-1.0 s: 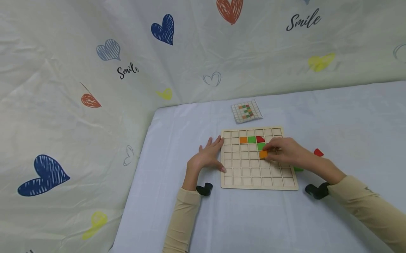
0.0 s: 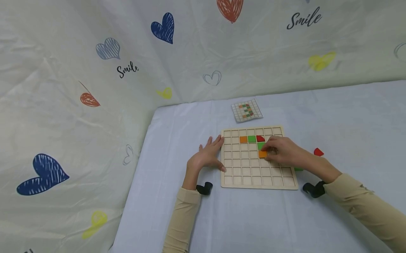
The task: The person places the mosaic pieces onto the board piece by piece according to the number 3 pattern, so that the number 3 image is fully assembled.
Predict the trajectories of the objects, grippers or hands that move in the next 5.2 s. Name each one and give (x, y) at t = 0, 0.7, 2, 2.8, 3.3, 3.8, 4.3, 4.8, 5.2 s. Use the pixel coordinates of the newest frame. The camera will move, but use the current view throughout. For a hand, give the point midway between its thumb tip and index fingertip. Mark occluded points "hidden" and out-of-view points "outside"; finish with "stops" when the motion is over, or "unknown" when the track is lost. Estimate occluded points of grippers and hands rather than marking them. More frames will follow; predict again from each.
right hand: (269, 156) (269, 155) (292, 158) (298, 168) (302, 166) (302, 164) (302, 163) (302, 159) (302, 154)

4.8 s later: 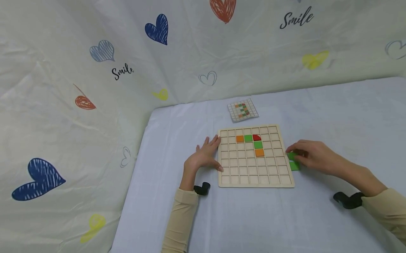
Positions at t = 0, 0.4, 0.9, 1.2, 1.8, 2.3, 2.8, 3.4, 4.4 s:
green square tile: (291, 156) (291, 153) (279, 148) (272, 147) (263, 146) (257, 145) (253, 151) (250, 153) (250, 153)
right hand: (297, 157) (297, 151) (287, 148) (279, 148) (270, 147) (265, 147) (260, 151) (256, 155) (277, 153)

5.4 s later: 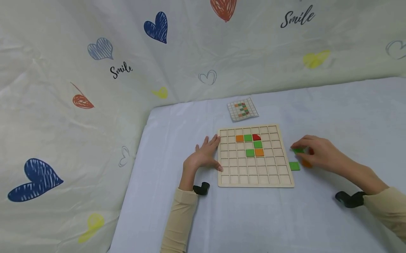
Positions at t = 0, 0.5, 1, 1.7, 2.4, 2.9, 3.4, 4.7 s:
green square tile: (298, 150) (298, 150) (298, 150) (298, 150) (293, 149) (287, 151) (275, 154) (260, 161)
right hand: (301, 154) (305, 153) (304, 153) (301, 152) (302, 150) (295, 153) (282, 157) (267, 163)

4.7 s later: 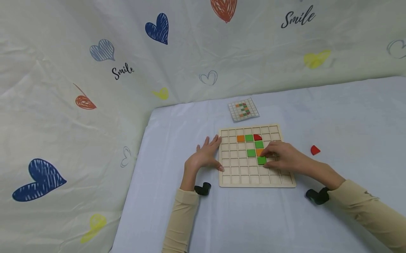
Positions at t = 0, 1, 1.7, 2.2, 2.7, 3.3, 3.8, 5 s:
red quarter-circle tile: (315, 150) hidden hidden hidden hidden (316, 151) (312, 148) (292, 154)
right hand: (268, 163) (292, 163) (302, 166) (307, 167) (312, 167) (324, 155) (320, 153) (299, 155)

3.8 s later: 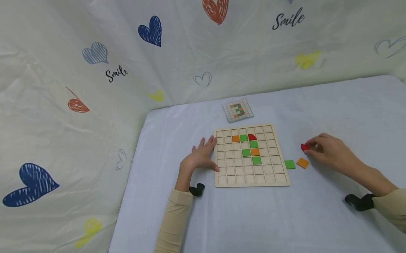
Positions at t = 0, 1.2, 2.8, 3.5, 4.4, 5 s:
red quarter-circle tile: (305, 147) (286, 152) (257, 168) stops
right hand: (313, 151) (292, 154) (261, 170) (267, 165) (293, 164) (294, 166)

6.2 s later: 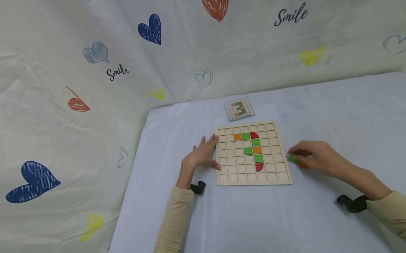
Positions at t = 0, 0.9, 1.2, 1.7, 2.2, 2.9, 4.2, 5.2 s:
green square tile: (292, 159) (277, 157) (271, 160) (258, 164) (251, 167) stops
orange square tile: (304, 164) (304, 164) (304, 164) (304, 164) (304, 164) (304, 164) hidden (296, 162)
right hand: (298, 158) (285, 159) (279, 162) (264, 168) (257, 170) (256, 170) (302, 162) (301, 163)

